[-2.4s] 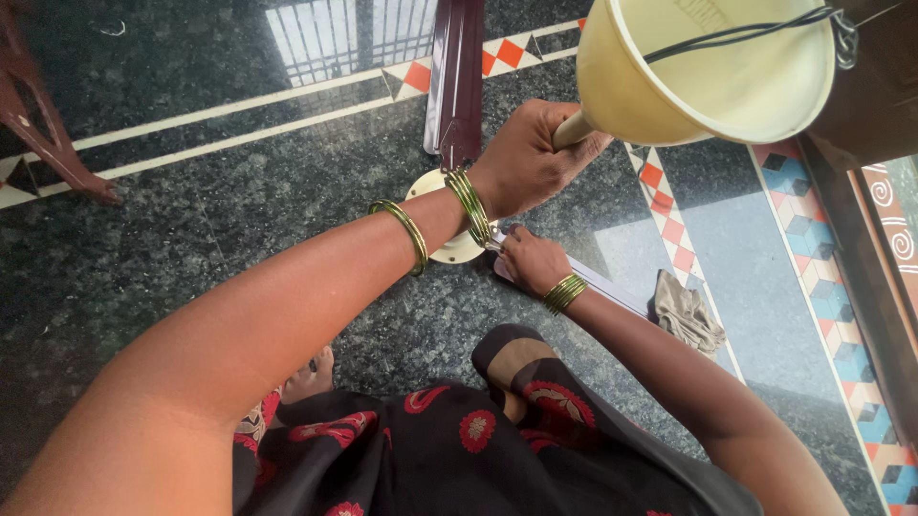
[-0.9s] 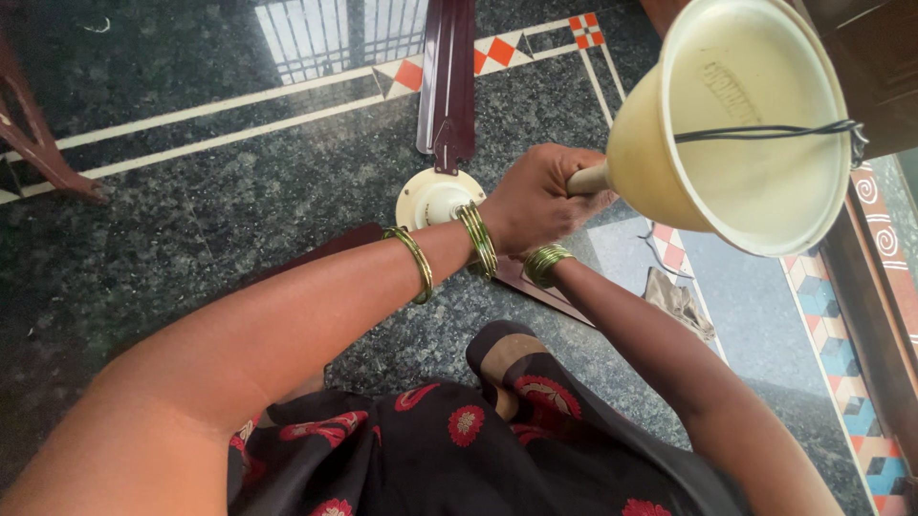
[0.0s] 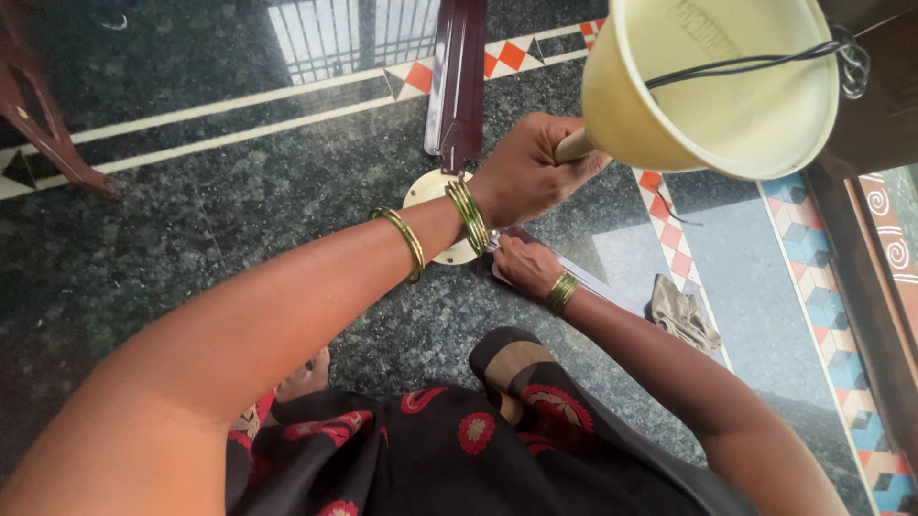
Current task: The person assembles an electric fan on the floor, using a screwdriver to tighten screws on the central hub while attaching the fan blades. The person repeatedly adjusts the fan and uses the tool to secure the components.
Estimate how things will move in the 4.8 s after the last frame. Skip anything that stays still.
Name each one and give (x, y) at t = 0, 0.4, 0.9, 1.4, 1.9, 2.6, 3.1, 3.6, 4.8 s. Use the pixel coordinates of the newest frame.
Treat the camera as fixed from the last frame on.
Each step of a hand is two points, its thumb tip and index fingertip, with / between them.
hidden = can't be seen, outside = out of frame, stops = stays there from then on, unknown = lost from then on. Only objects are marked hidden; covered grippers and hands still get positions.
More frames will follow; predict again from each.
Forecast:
left hand: (611, 160)/(597, 183) (633, 208)/(629, 218) (628, 173)/(605, 198) (618, 158)/(609, 179) (617, 157)/(609, 179) (619, 158)/(606, 182) (623, 171)/(601, 193) (627, 173)/(615, 194) (610, 160)/(599, 179)
right hand: (506, 265)/(509, 260) (486, 244)/(484, 220) (509, 262)/(515, 257) (506, 266)/(514, 256) (511, 262)/(512, 252) (509, 264)/(510, 255) (509, 267)/(506, 257) (493, 266)/(499, 256) (512, 244)/(513, 238)

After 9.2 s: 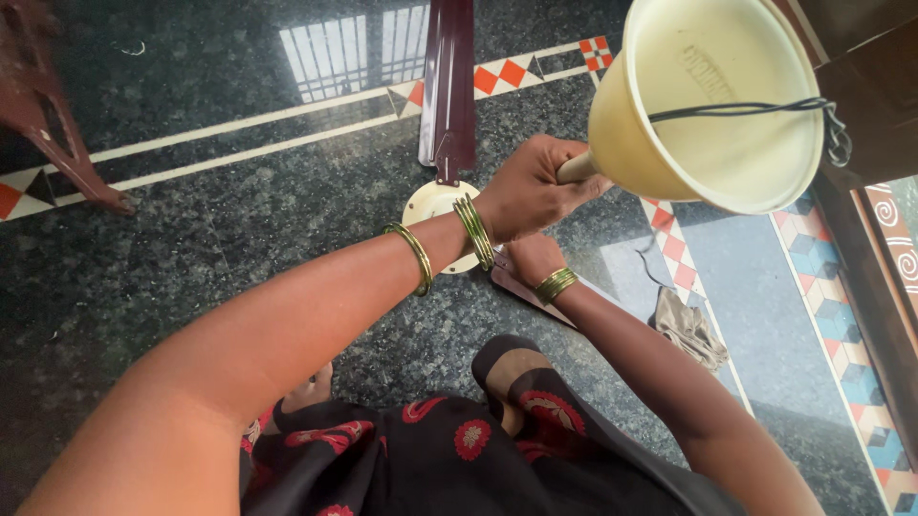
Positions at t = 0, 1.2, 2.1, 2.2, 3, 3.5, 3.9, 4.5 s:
cream ceiling fan with maroon blades and downrod: (449, 225) (457, 217) (467, 228) (467, 228) (459, 223) stops
left hand: (611, 183)/(600, 202) (597, 174)/(581, 191) (608, 161)/(594, 183) (607, 160)/(595, 182) (577, 172)/(563, 185) (488, 229)/(477, 194) (482, 236)/(476, 207) (483, 236)/(477, 206)
right hand: (512, 259)/(516, 255) (504, 240)/(505, 247) (531, 248)/(526, 245) (531, 248)/(524, 244) (529, 247)/(526, 243) (514, 239)/(517, 237) (522, 250)/(522, 240) (508, 245)/(515, 250)

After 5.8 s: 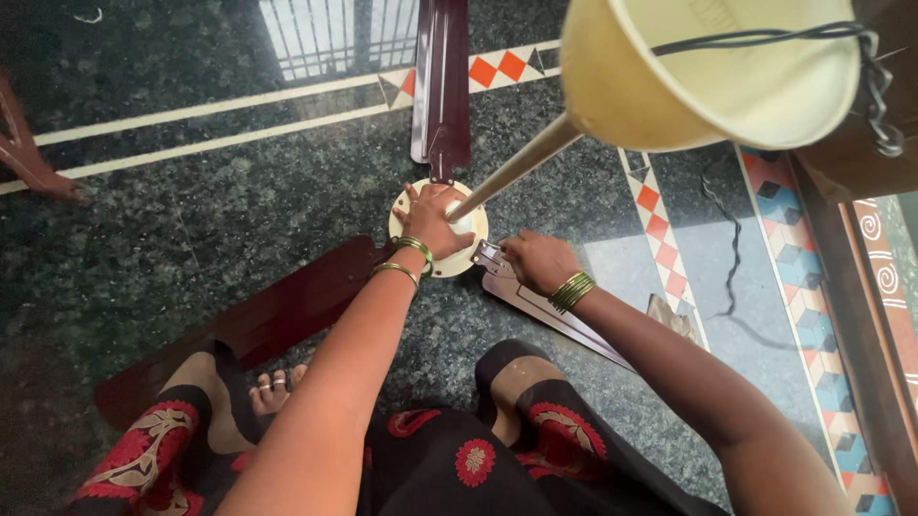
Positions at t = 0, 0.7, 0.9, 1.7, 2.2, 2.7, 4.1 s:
left hand: (470, 241)/(464, 205) (470, 241)/(466, 206) (474, 242)/(468, 206) (457, 251)/(463, 204) stops

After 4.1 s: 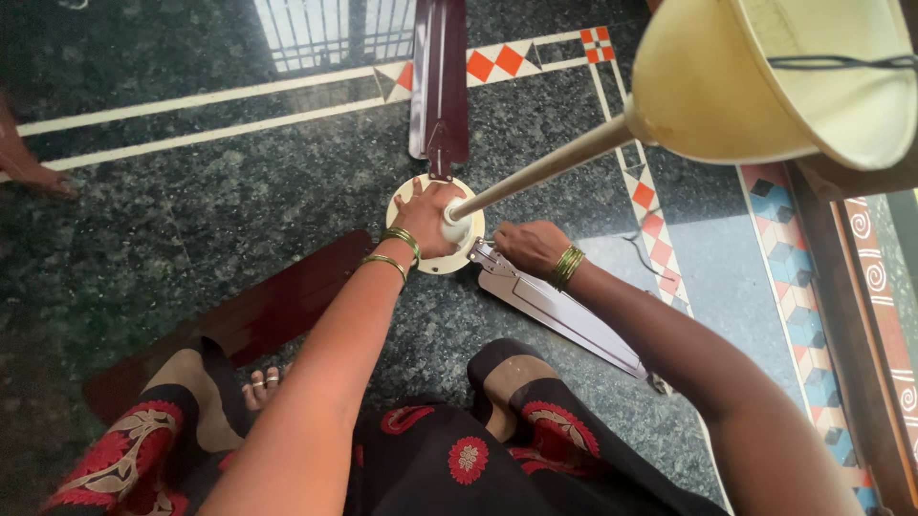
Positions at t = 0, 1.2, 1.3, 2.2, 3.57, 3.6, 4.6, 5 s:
right hand: (499, 250)/(510, 244) (516, 250)/(517, 238) (510, 264)/(505, 247) (501, 260)/(506, 257) stops

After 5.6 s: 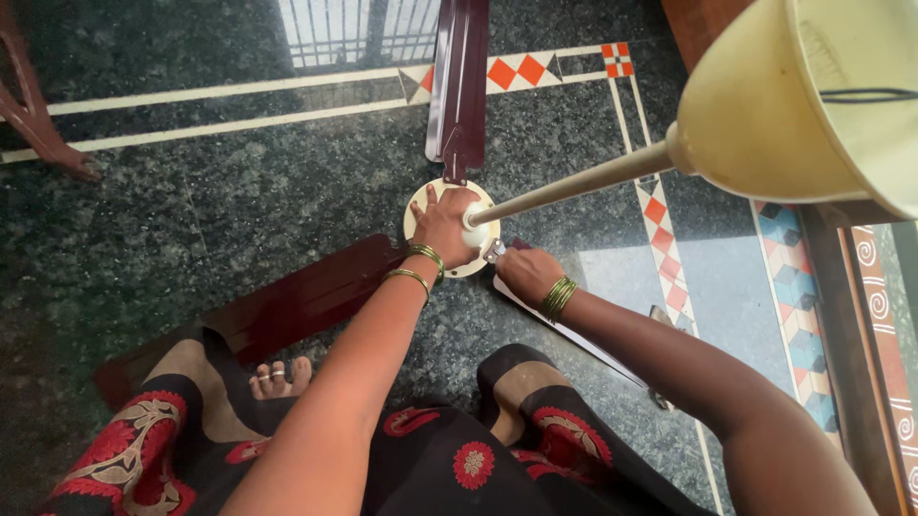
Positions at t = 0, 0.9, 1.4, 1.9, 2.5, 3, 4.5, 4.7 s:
small red-handled screwdriver: (498, 258) (529, 254) (511, 260) (505, 260) (498, 263) (504, 261) hidden hidden
left hand: (480, 251)/(477, 200) (476, 250)/(476, 199) (476, 253)/(475, 200) (476, 254)/(476, 202) (484, 248)/(473, 200) (478, 247)/(472, 195) (482, 258)/(471, 187) (467, 271)/(452, 187)
right hand: (509, 267)/(513, 273) (527, 259)/(525, 246) (518, 270)/(513, 262) (509, 272)/(509, 267) (502, 267)/(496, 263) (506, 266)/(507, 261) (510, 271)/(508, 267) (512, 275)/(508, 269)

